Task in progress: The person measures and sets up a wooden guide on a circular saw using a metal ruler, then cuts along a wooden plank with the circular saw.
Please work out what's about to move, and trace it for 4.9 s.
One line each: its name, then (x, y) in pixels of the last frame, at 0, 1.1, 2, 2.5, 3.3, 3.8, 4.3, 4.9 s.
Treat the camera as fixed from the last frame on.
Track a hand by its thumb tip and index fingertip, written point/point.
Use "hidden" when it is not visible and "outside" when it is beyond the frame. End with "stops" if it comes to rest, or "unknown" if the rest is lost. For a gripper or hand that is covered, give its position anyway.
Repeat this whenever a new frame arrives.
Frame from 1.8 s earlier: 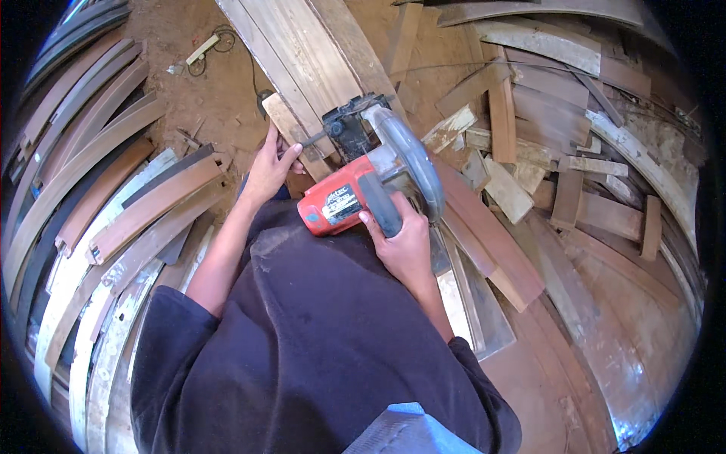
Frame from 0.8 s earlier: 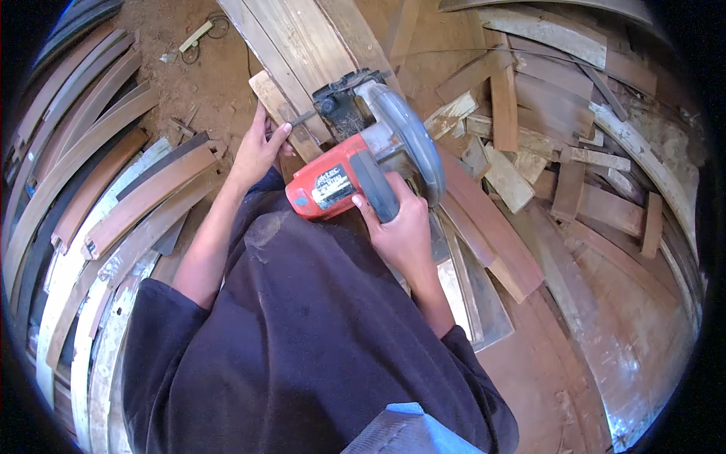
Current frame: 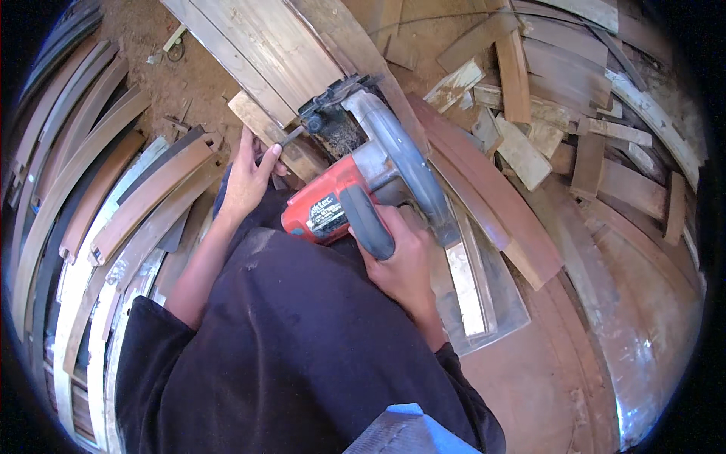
red and grey circular saw: (357, 176) (355, 168) (355, 168) (362, 165) (362, 160) (359, 152) (354, 137) (315, 105)
wooden guide block on a metal rod: (272, 134) (274, 135) (274, 133) (271, 125) (265, 114) (260, 104) (249, 91) (234, 67)
left hand: (277, 147)/(263, 120) (246, 118)/(218, 82) (269, 156)/(252, 131) (265, 148)/(250, 123) (259, 138)/(242, 114) (254, 128)/(234, 103) (242, 112)/(222, 87) (224, 88)/(211, 65)
right hand: (355, 230)/(367, 212) (354, 243)/(357, 210) (364, 254)/(367, 207) (355, 231)/(373, 216) (360, 225)/(376, 218) (359, 221)/(380, 210) (358, 209)/(376, 194) (325, 166)/(343, 142)

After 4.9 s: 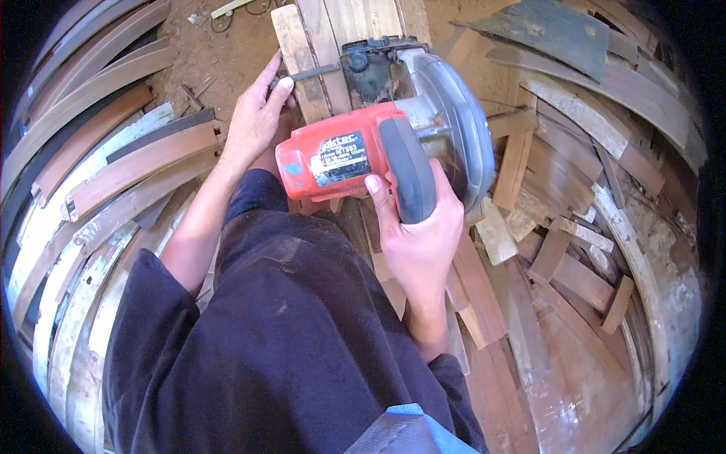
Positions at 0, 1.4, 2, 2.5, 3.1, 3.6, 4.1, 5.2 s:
red and grey circular saw: (386, 129) (395, 230) (395, 228) (393, 218) (391, 201) (392, 197) (394, 192) (386, 205)
wooden guide block on a metal rod: (301, 68) (318, 167) (314, 167) (308, 156) (302, 136) (304, 130) (306, 126) (229, 79)
left hand: (286, 82)/(280, 55) (314, 187)/(300, 158) (313, 185)/(294, 156) (305, 175)/(288, 149) (295, 155)/(279, 130) (294, 149)/(280, 124) (300, 144)/(285, 120) (319, 280)/(343, 192)
right hand: (376, 180)/(395, 166) (383, 308)/(393, 271) (379, 303)/(394, 269) (378, 299)/(392, 262) (379, 289)/(391, 245) (382, 283)/(392, 241) (376, 260)/(393, 236) (341, 265)/(372, 244)

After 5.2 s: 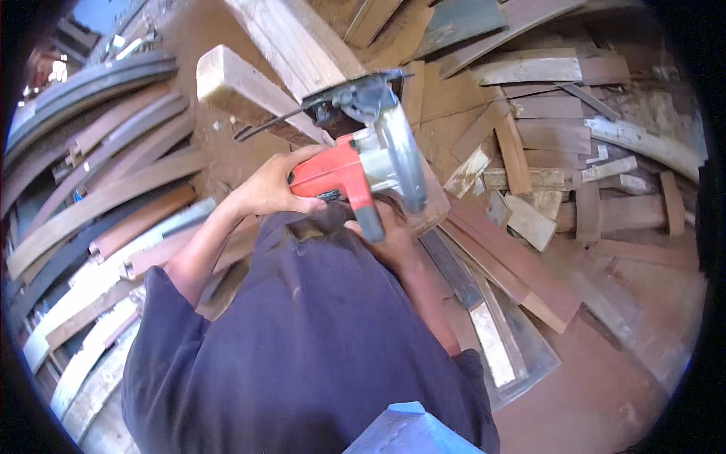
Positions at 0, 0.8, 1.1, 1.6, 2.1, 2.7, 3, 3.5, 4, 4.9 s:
red and grey circular saw: (361, 153) (353, 157) (354, 162) (362, 170) (360, 172) (351, 162) (355, 162) (355, 158) (359, 158) (350, 159)
wooden guide block on a metal rod: (250, 96) (323, 88) (371, 98) (373, 113) (347, 105) (323, 91) (328, 93) (313, 100) (318, 103) (320, 105)
left hand: (325, 211)/(330, 154) (301, 145)/(333, 121) (309, 145)/(353, 128) (336, 154)/(349, 129) (347, 149)/(347, 175) (328, 134)/(330, 170) (333, 132)/(332, 170) (332, 138)/(310, 170) (322, 158)/(331, 153) (326, 146)/(312, 170)
right hand: (352, 223)/(369, 196) (413, 197)/(421, 188) (416, 212)/(418, 205) (410, 220)/(411, 218) (402, 220)/(404, 217) (384, 216)/(387, 212) stops

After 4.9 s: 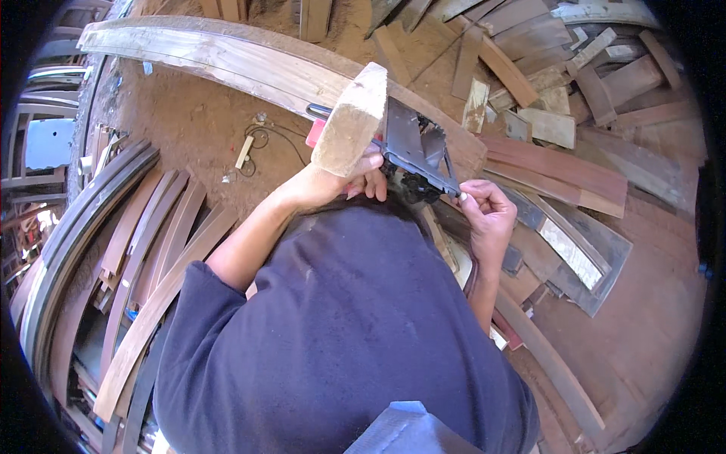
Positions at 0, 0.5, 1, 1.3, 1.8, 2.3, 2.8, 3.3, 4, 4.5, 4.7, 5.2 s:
left hand: (383, 158)/(378, 186) (365, 150)/(355, 139) (364, 152)/(331, 101) (366, 153)/(349, 108) (367, 156)/(337, 110) (367, 155)/(340, 111) (366, 153)/(344, 111) (365, 155)/(343, 113) (367, 155)/(344, 112) (367, 157)/(346, 114) (368, 158)/(347, 115) (359, 155)/(330, 118)

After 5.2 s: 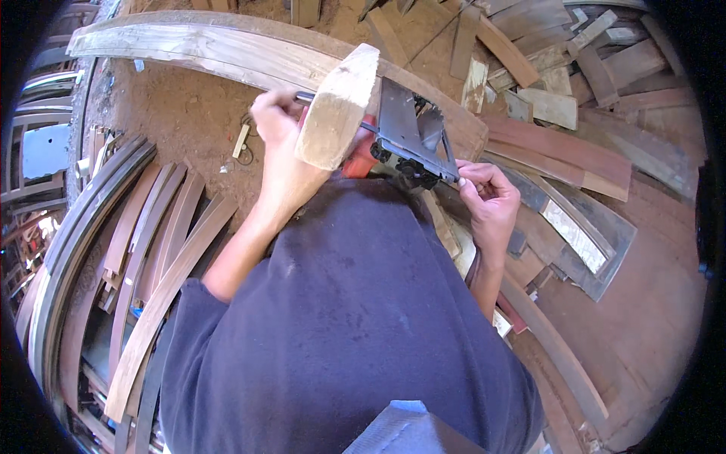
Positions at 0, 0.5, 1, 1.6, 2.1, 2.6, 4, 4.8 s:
red and grey circular saw: (400, 141) (402, 139) (404, 137) (402, 142) (396, 136) (396, 131) (350, 119) (423, 147)
wooden guide block on a metal rod: (338, 108) (340, 99) (343, 93) (354, 92) (356, 92) (355, 93) (247, 71) (353, 152)
left hand: (351, 137)/(319, 100) (370, 149)/(372, 153) (380, 154)/(366, 116) (385, 157)/(367, 135) (374, 144)/(385, 149) (383, 155)/(387, 164) (329, 171)/(321, 129) (349, 167)/(338, 164)
right hand: (461, 180)/(462, 175) (461, 179)/(462, 174) (461, 175)/(461, 170) (462, 173)/(464, 169) (460, 172)/(462, 168) (459, 172)/(462, 169) (365, 204)/(393, 185) (440, 179)/(443, 157)

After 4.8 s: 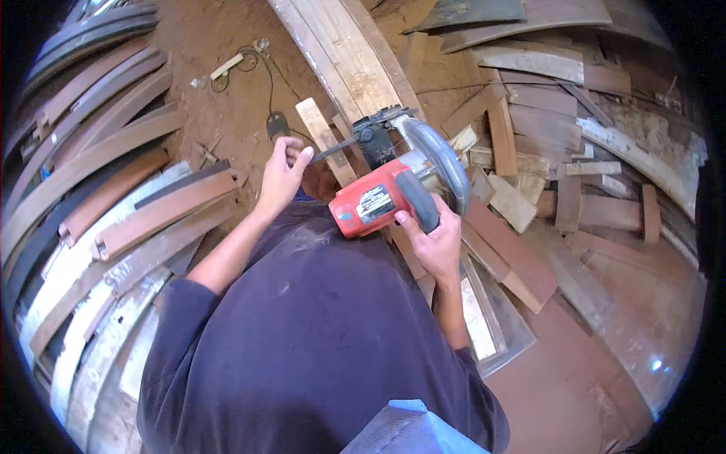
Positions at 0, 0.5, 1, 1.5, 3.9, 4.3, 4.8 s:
red and grey circular saw: (397, 177) (403, 160) (401, 146) (397, 133) (358, 63) (352, 54) (348, 45)
wooden guide block on a metal rod: (326, 142) (339, 130) (331, 122) (325, 114) (298, 65) (294, 58) (288, 46)
left hand: (313, 153)/(305, 143) (338, 142)/(318, 116) (331, 136)/(310, 111) (325, 126)/(305, 103) (295, 74)/(279, 59) (291, 66)/(276, 52) (287, 56)/(272, 42)
right hand: (396, 213)/(408, 195) (409, 183)/(420, 172) (402, 172)/(413, 164) (397, 157)/(406, 152) (365, 79)/(370, 74) (360, 69)/(365, 64) (353, 54)/(357, 48)

